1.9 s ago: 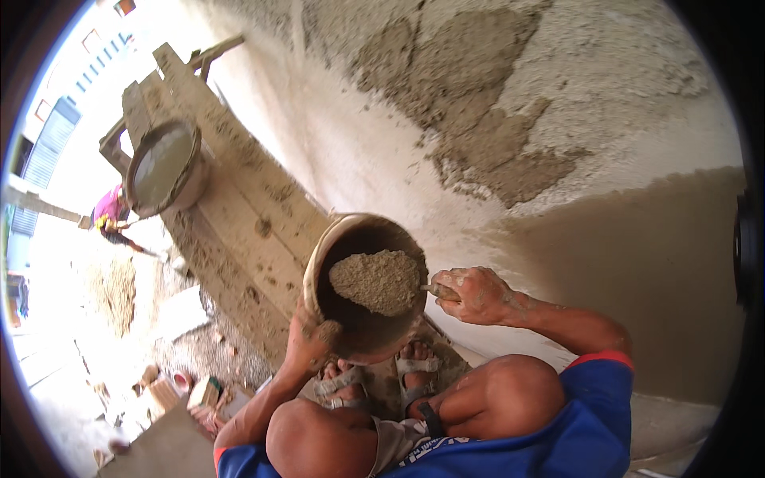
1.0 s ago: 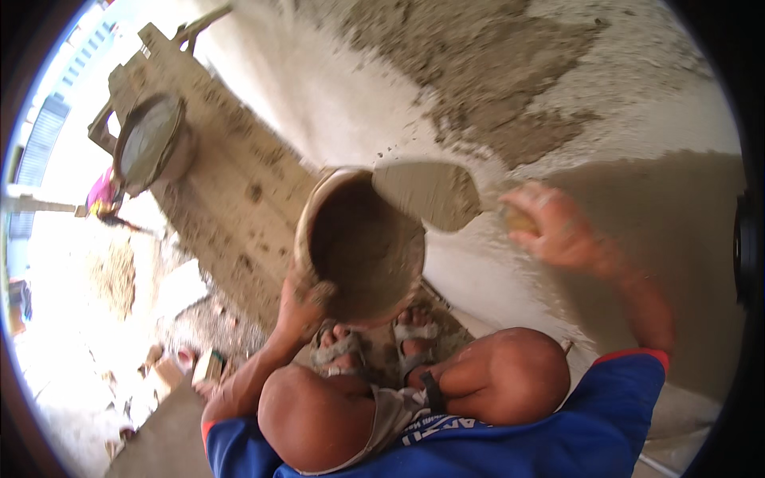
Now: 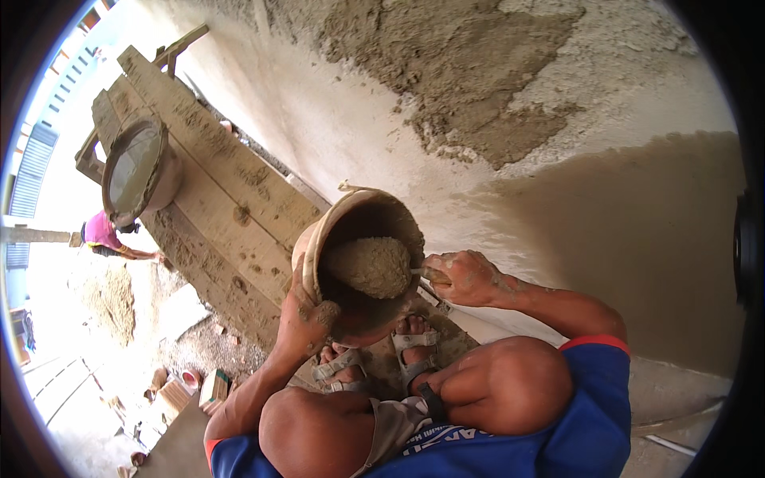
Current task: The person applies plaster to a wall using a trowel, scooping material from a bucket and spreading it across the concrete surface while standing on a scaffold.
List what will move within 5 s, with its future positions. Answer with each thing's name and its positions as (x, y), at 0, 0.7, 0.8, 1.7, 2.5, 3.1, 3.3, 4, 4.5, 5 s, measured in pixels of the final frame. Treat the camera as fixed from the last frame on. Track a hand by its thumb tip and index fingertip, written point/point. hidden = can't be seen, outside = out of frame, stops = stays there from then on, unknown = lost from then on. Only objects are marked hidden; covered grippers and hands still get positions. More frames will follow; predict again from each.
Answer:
wooden-handled trowel: (394, 270) (668, 128) (638, 159) (372, 296) (449, 195) (441, 199) (441, 184) (472, 150) (408, 259) (402, 247)
left hand: (331, 310)/(310, 258) (334, 301)/(326, 270) (329, 297)/(324, 268) (325, 310)/(302, 255) (327, 295)/(322, 273) (325, 293)/(321, 268) (319, 298)/(317, 272) (312, 300)/(312, 280) (311, 293)/(317, 288) (328, 301)/(325, 272)
right hand: (438, 288)/(433, 267) (679, 167)/(682, 142) (637, 192)/(637, 157) (406, 306)/(397, 291) (498, 206)/(489, 183) (462, 218)/(462, 207) (448, 199)/(450, 192) (480, 180)/(487, 164) (436, 276)/(425, 260) (429, 272)/(419, 260)

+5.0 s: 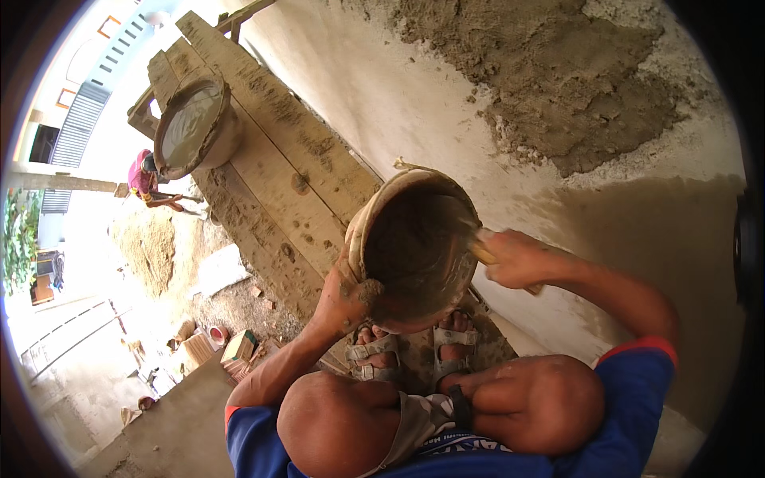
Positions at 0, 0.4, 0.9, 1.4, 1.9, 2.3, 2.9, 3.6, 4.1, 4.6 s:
plastic mortar bucket: (414, 249) (419, 243) (417, 252) (413, 241) (412, 241) (418, 246) (407, 211) (295, 219) (307, 214) (321, 200)
wooden-handled trowel: (464, 239) (445, 250) (421, 266) (430, 251) (459, 211) (456, 252) (429, 230) (377, 104) (449, 84) (387, 196)
left hand: (381, 282)/(383, 252) (383, 272)/(381, 235) (374, 281)/(376, 235) (371, 268)/(376, 245) (372, 280)/(375, 258) (389, 277)/(381, 230) (365, 254)/(366, 231) (267, 269)/(260, 249) (289, 267)/(274, 232) (302, 239)/(278, 186)
right hand: (488, 269)/(479, 255) (473, 278)/(462, 253) (450, 291)/(443, 276) (453, 278)/(449, 265) (493, 243)/(480, 222) (479, 264)/(476, 253) (464, 250)/(466, 229) (472, 129)/(455, 94) (514, 97)/(497, 68) (412, 204)/(399, 191)

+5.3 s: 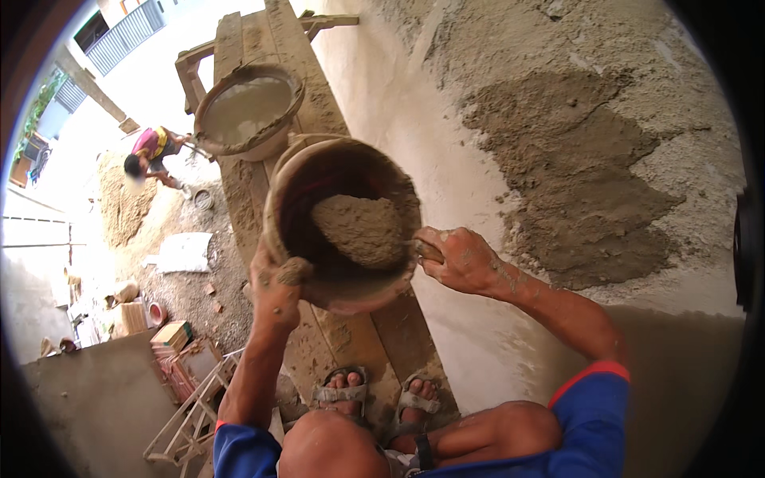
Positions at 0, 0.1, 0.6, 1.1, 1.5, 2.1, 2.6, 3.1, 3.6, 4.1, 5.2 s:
plastic mortar bucket: (343, 223) (328, 220) (287, 227) (326, 225) (340, 222) (341, 210) (305, 202) (342, 206) (353, 217) (363, 205) (274, 203)
wooden-handled trowel: (385, 237) (383, 217) (565, 111) (400, 207) (390, 237) (367, 225) (507, 92) (442, 205) (401, 213) (408, 237) (425, 86)
left hand: (305, 262)/(293, 224) (294, 263)/(281, 230) (250, 278)/(234, 249) (305, 263)/(287, 216) (316, 258)/(304, 202) (303, 248)/(293, 211) (267, 251)/(250, 212) (306, 248)/(296, 204) (321, 255)/(307, 206) (335, 246)/(322, 177) (245, 257)/(225, 222)
right hand: (424, 265)/(421, 235) (433, 249)/(432, 216) (552, 89)/(554, 82) (444, 219)/(434, 208) (408, 254)/(398, 239) (409, 247)/(405, 220) (546, 105)/(543, 96) (501, 217)/(486, 192) (440, 232)/(420, 205) (414, 249)/(409, 234) (458, 106)/(458, 100)

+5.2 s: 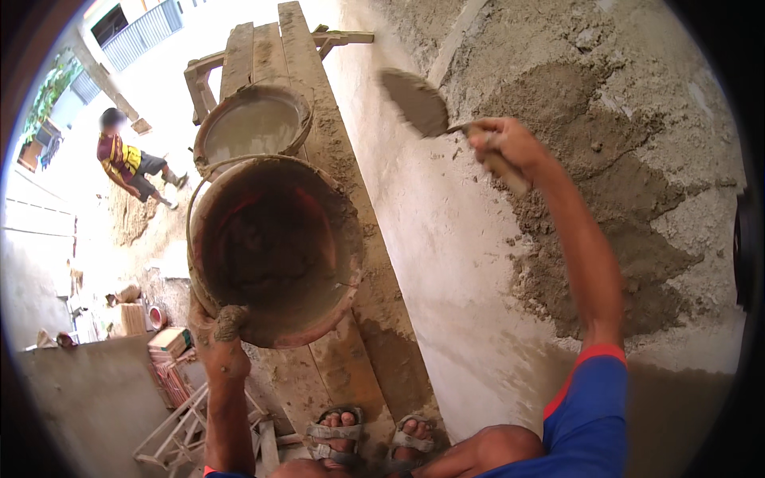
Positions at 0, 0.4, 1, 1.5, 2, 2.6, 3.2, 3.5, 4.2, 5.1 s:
plastic mortar bucket: (276, 250) (292, 258) (343, 259) (340, 274) (344, 271) (353, 253) (314, 229) (292, 239) (330, 246) (340, 263)
wooden-handled trowel: (445, 122) (523, 113) (366, 260) (361, 254) (398, 229) (383, 277) (379, 221) (431, 111) (409, 295) (372, 283)
left hand: (243, 308)/(223, 265) (257, 313)/(236, 279) (304, 306)/(291, 266) (297, 302)/(293, 249) (316, 296)/(310, 242) (326, 279)/(318, 225) (275, 272)/(260, 240) (255, 287)/(240, 246) (295, 294)/(280, 257) (297, 288)/(294, 236)
right hand: (478, 147)/(478, 139) (543, 134)/(538, 123) (376, 294)/(374, 262) (395, 286)/(379, 267) (419, 258)/(409, 238) (384, 298)/(381, 278) (428, 263)/(431, 219) (487, 144)/(481, 130) (452, 326)/(439, 304) (399, 300)/(381, 277)

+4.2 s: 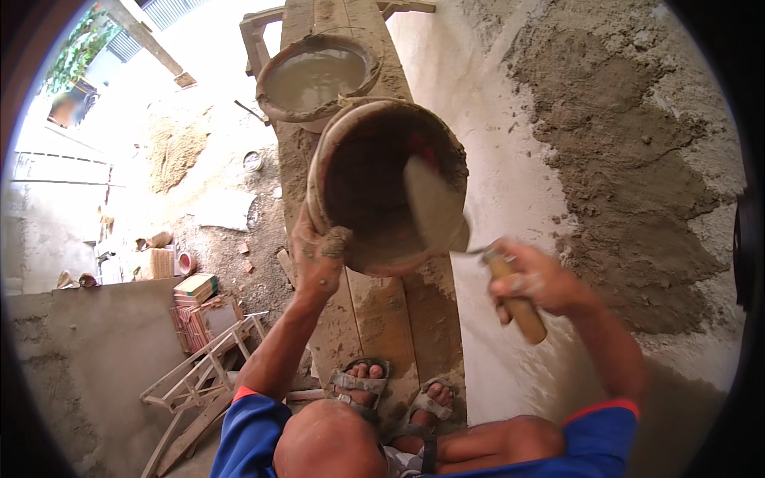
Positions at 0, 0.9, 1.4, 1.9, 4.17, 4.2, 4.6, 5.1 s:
plastic mortar bucket: (387, 186) (395, 204) (396, 198) (399, 186) (380, 201) (369, 207) stops
wooden-handled trowel: (460, 243) (420, 232) (423, 215) (446, 184) (467, 165) (452, 167) (410, 187) (416, 214)
left hand: (346, 229)/(335, 192) (349, 223)/(352, 174) (355, 213)/(357, 168) (369, 219)/(362, 152) (339, 241)/(315, 194) (341, 242)/(318, 192) (325, 228)/(321, 184) (343, 195)/(342, 161)
right hand: (499, 278)/(487, 256) (445, 253)/(430, 227) (446, 243)/(435, 219) (466, 202)/(456, 181) (490, 213)/(478, 189) (485, 208)/(472, 185) (447, 219)/(435, 201) (454, 239)/(437, 215)

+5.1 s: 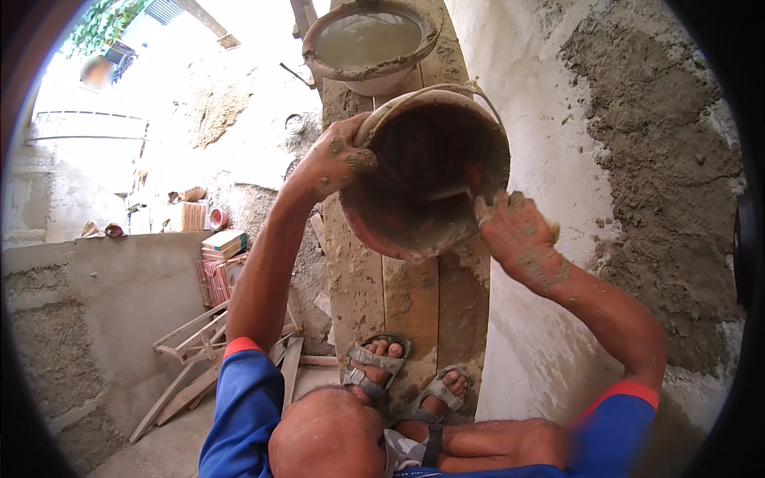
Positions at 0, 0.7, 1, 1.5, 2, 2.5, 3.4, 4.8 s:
plastic mortar bucket: (424, 173) (447, 179) (447, 178) (464, 182) (445, 175) (467, 176) (375, 140) (266, 290)
wooden-handled trowel: (466, 191) (473, 162) (474, 158) (486, 170) (509, 152) (500, 197) (507, 164) (513, 270)
left hand: (395, 157)/(396, 123) (409, 162)/(426, 125) (412, 159)/(424, 125) (438, 169)/(443, 129) (421, 182)/(424, 126) (428, 212)/(458, 141) (327, 174)/(311, 132) (263, 322)/(262, 315)
right hand: (502, 224)/(488, 196) (501, 206)/(492, 175) (499, 211)/(490, 175) (501, 209)/(498, 181) (516, 189)/(518, 180) (510, 215)/(505, 206) (535, 215)/(538, 192) (529, 291)/(528, 268)

